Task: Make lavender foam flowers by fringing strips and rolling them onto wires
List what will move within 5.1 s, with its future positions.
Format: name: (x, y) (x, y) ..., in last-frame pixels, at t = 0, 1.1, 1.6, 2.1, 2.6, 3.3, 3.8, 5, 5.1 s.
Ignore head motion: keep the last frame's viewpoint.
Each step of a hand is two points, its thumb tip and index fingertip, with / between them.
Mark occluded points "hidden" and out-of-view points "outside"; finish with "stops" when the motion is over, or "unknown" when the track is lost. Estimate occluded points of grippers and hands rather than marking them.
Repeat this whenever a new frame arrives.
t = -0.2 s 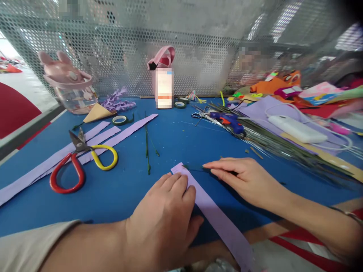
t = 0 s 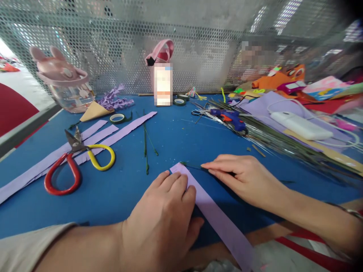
lavender foam strip: (214, 215) (211, 208) (208, 204) (210, 214) (209, 212) (209, 211) (211, 211) (214, 216) (213, 216)
green wire stem: (233, 174) (226, 171) (226, 170) (234, 175) (235, 173) (228, 166) (228, 167) (236, 166) (237, 167)
left hand: (198, 216)/(196, 199) (178, 175)/(182, 170) (177, 164)/(177, 162) (174, 166)/(178, 165) (177, 172)/(178, 173) (177, 173)/(174, 176) (177, 174)/(174, 176) (179, 172)/(179, 172) (181, 173)/(181, 174)
right hand: (213, 167)/(199, 168) (212, 172)/(202, 178) (211, 172)/(205, 180) (208, 172)/(197, 175) (200, 168)/(191, 173) (185, 163)/(183, 168) (186, 165)/(184, 171) (190, 168)/(185, 173) (191, 168)/(186, 174)

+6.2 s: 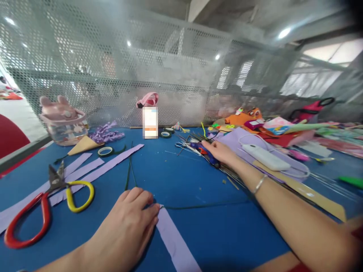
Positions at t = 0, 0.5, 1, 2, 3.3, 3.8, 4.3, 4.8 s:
lavender foam strip: (178, 248) (176, 245) (177, 244) (181, 263) (182, 262) (174, 249) (170, 239) (183, 262)
green wire stem: (209, 206) (207, 207) (206, 205) (200, 205) (203, 207) (204, 211) (200, 209) (204, 206)
blue hot glue gun: (205, 151) (207, 142) (215, 143) (191, 188) (195, 192) (189, 182) (170, 145) (175, 144)
left hand: (153, 214)/(159, 217) (155, 212)/(159, 218) (157, 211)/(162, 216) (155, 213)/(159, 214) (156, 213)/(159, 215) (154, 213)/(159, 220) (153, 213)/(158, 219) (152, 197)/(160, 193)
right hand: (202, 142)/(211, 150) (203, 147)/(207, 146) (213, 149)/(210, 152) (194, 197)/(190, 198) (197, 202)/(195, 204) (194, 185)/(192, 190) (178, 150)/(171, 142) (174, 166)/(170, 164)

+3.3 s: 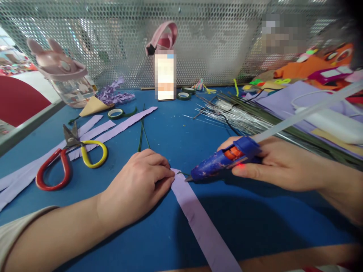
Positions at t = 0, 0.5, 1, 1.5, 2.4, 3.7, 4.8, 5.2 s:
lavender foam strip: (203, 227) (194, 212) (189, 202) (203, 224) (211, 234) (227, 237) (218, 258) (211, 259)
blue hot glue gun: (227, 158) (219, 147) (191, 104) (198, 103) stops
left hand: (174, 177)/(176, 178) (171, 176)/(176, 182) (170, 176)/(176, 182) (169, 161)/(178, 156) (172, 173)/(170, 177) (183, 173)/(182, 174) (178, 178)/(184, 177) (177, 179)/(182, 162)
right hand: (230, 170)/(224, 172) (229, 150)/(221, 156) (202, 111)/(192, 101) (198, 125)/(191, 125) (187, 170)/(178, 175) (209, 172)/(185, 164) (187, 177)/(186, 177) (183, 179)/(184, 179)

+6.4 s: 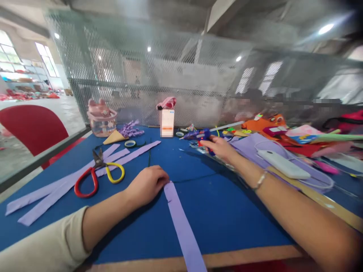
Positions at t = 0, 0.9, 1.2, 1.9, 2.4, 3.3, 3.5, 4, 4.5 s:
lavender foam strip: (184, 230) (186, 246) (186, 246) (186, 247) (186, 247) (181, 229) (186, 243) (188, 239) (212, 236)
green wire stem: (199, 178) (197, 181) (197, 182) (195, 184) (198, 183) (197, 183) (193, 183) (200, 182) (208, 181)
blue hot glue gun: (200, 137) (194, 173) (195, 175) (200, 184) (195, 175) (185, 145) (190, 145) stops
left hand: (166, 183)/(169, 188) (166, 188)/(174, 177) (166, 188)/(174, 177) (167, 188)/(174, 178) (166, 188)/(174, 178) (166, 185)/(168, 188) (169, 182)/(168, 186) (173, 181)/(171, 184) (182, 187)/(179, 189)
right hand: (198, 145)/(196, 144) (197, 176)/(191, 176) (198, 182)/(195, 180) (203, 190)/(198, 187) (199, 180)/(195, 181) (192, 146)/(185, 136) (189, 161)/(182, 155) (182, 188)/(178, 178) (185, 183)/(183, 183)

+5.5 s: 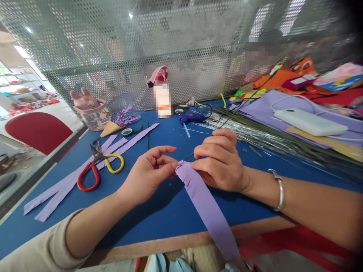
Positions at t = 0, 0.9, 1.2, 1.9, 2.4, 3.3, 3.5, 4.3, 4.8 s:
lavender foam strip: (209, 212) (209, 212) (203, 217) (228, 197) (211, 207) (203, 211) (215, 210) (239, 205) (225, 215)
green wire stem: (227, 121) (235, 127) (239, 126) (218, 120) (250, 139) (213, 130) (229, 136) (213, 136) (212, 136)
left hand: (183, 163)/(176, 151) (175, 166)/(176, 144) (183, 164)/(183, 184) (172, 154)/(175, 160) (183, 165)/(183, 173) (178, 173)/(175, 152) (172, 171)/(174, 149) (179, 169)/(179, 176) (174, 157)/(176, 157)
right hand: (190, 163)/(194, 169) (192, 161)/(190, 164) (195, 163)/(192, 170) (193, 153)/(190, 150) (182, 166)/(179, 164) (180, 170)/(181, 165) (183, 170)/(180, 160) (179, 159)/(180, 166) (180, 156)/(179, 162)

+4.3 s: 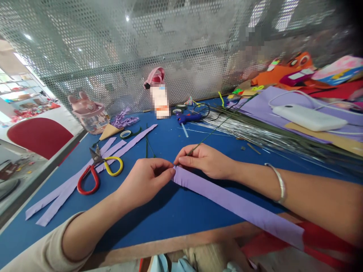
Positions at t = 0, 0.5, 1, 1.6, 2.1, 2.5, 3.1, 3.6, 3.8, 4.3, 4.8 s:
lavender foam strip: (235, 204) (223, 215) (198, 200) (188, 196) (202, 212) (204, 214) (204, 215) (205, 215) (205, 216) (206, 212) (187, 198)
green wire stem: (209, 135) (208, 136) (204, 160) stops
blue hot glue gun: (189, 118) (189, 118) (189, 118) (187, 111) (192, 147) (188, 148) (189, 149) (192, 152) (189, 151) (195, 144) (185, 113)
left hand: (176, 170)/(177, 176) (171, 158)/(174, 158) (170, 168)/(172, 171) (162, 167)/(169, 171) (160, 171)/(168, 168) (161, 171)/(167, 171) (161, 171)/(167, 171) (161, 171)/(167, 171) (161, 171)/(167, 171) (161, 171)/(167, 172) (158, 172)/(168, 168)
right hand: (176, 160)/(177, 167) (176, 157)/(176, 162) (195, 129)/(196, 134) (191, 115)/(185, 109) (198, 150)/(200, 153) (191, 152)/(192, 154) (192, 155)/(190, 156) (198, 158)/(195, 158) (194, 157)/(193, 157) (199, 150)/(199, 151) (191, 117)/(185, 110)

